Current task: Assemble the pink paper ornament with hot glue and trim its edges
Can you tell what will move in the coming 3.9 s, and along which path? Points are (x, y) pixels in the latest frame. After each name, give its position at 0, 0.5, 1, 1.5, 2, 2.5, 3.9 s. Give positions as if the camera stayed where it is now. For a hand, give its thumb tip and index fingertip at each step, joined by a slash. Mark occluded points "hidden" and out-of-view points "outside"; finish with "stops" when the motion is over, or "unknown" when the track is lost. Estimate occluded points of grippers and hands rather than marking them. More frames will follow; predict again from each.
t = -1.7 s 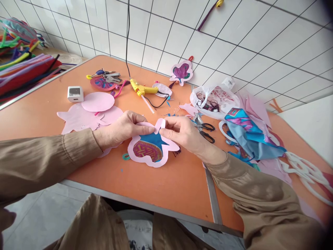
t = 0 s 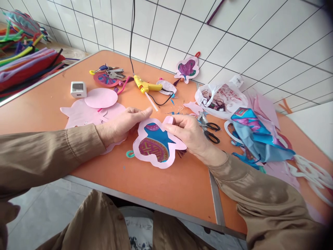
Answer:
pink and blue butterfly ornament with green loop: (156, 143) (156, 141) (158, 135) (158, 132) (159, 130) (154, 153) (162, 133)
left hand: (159, 107)/(147, 129) (158, 110)/(148, 128) (158, 106)/(148, 126) (155, 103)/(147, 123) (155, 103)/(148, 124) (161, 141)/(141, 140) (158, 120)/(150, 130)
right hand: (162, 125)/(169, 131) (163, 123)/(172, 129) (166, 119)/(172, 125) (169, 116)/(172, 122) (169, 115)/(172, 122) (153, 134)/(168, 138) (170, 118)/(169, 120)

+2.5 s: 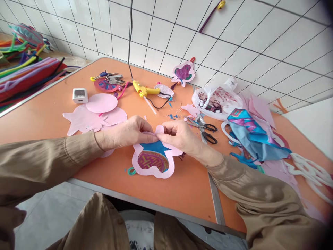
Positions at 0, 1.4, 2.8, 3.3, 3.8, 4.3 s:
pink and blue butterfly ornament with green loop: (154, 155) (161, 135) (160, 141) (160, 133) (159, 146) (157, 147)
left hand: (160, 143)/(141, 142) (157, 122)/(150, 133) (157, 118)/(148, 133) (158, 117)/(143, 132) (160, 127)/(147, 135) (158, 124)/(151, 137)
right hand: (152, 136)/(167, 140) (168, 121)/(167, 123) (161, 87)/(152, 82) (162, 101)/(158, 105) (160, 102)/(152, 100) (151, 112)/(146, 112)

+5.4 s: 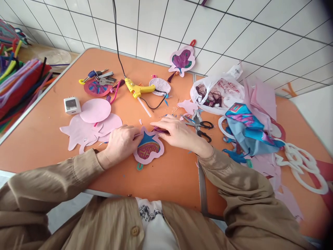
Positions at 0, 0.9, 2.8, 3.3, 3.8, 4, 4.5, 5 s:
yellow hot glue gun: (136, 90) (136, 90) (145, 73) (169, 118) (163, 126) (161, 128) (158, 126) (159, 127)
left hand: (140, 134)/(134, 143) (138, 134)/(141, 130) (139, 136)/(137, 144) (140, 138)/(138, 146) (142, 140)/(139, 146) stops
right hand: (158, 132)/(150, 127) (154, 135)/(153, 137) (153, 81)/(147, 62) (166, 121)/(163, 122) (164, 125)/(171, 128) (165, 126)/(172, 128) (161, 124)/(173, 123) (161, 126)/(175, 123)

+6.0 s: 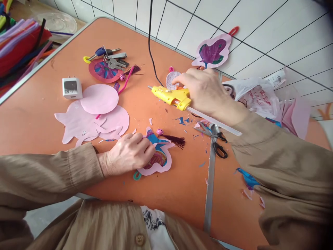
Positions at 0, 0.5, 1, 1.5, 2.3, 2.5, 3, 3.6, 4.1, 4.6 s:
yellow hot glue gun: (171, 97) (161, 92) (165, 91) stops
left hand: (149, 144)/(144, 150) (150, 144)/(144, 150) (149, 143)/(145, 149) (145, 136)/(144, 140) (147, 137)/(138, 143) (147, 138)/(138, 143) (148, 139)/(137, 143) (148, 139)/(137, 142) (146, 138)/(138, 142) (143, 137)/(140, 141)
right hand: (172, 97)/(174, 86) (176, 91)/(160, 78) (155, 122)/(148, 128) (153, 125)/(142, 127) (162, 138)/(162, 145) (162, 139)/(161, 145) (163, 137)/(160, 143) (160, 136)/(161, 143) (158, 136)/(159, 142) (159, 137)/(158, 141)

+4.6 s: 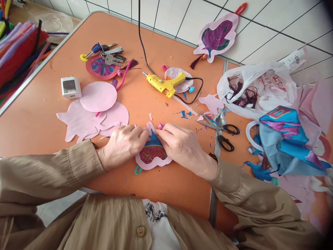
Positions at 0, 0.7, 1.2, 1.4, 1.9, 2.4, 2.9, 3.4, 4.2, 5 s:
pink and blue butterfly ornament with green loop: (153, 149) (153, 149) (153, 149) (153, 149) (154, 149) (153, 149) (153, 141) (153, 145) (158, 150) (154, 157)
left hand: (143, 133)/(140, 137) (143, 133)/(144, 136) (142, 133)/(143, 137) (142, 134)/(143, 137) (143, 135)/(143, 139) (142, 135)/(145, 135) (139, 122)/(137, 127) (143, 132)/(138, 132) (153, 141)/(152, 129) (162, 147)/(151, 147)
right hand: (159, 132)/(159, 136) (157, 132)/(157, 136) (158, 132)/(152, 130) (159, 133)/(151, 131) (160, 131)/(154, 134) (159, 132)/(153, 134) (165, 130)/(159, 128) (163, 134)/(162, 136) (161, 139)/(163, 139) (158, 144)/(163, 148)

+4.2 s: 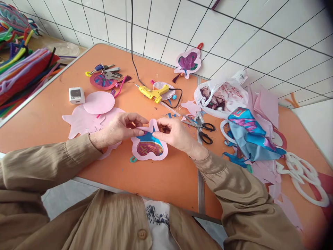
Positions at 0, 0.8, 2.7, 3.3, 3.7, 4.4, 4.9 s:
pink and blue butterfly ornament with green loop: (150, 142) (147, 148) stops
left hand: (146, 133)/(145, 125) (153, 137)/(144, 140) (151, 132)/(142, 141) (150, 130)/(142, 141) (151, 133)/(142, 141) (152, 135)/(140, 141) (151, 136)/(139, 142)
right hand: (152, 133)/(154, 133) (150, 136)/(154, 140) (166, 127)/(158, 140) (166, 117)/(165, 127) (170, 112)/(170, 125) (159, 123)/(160, 127) (154, 128)/(158, 136)

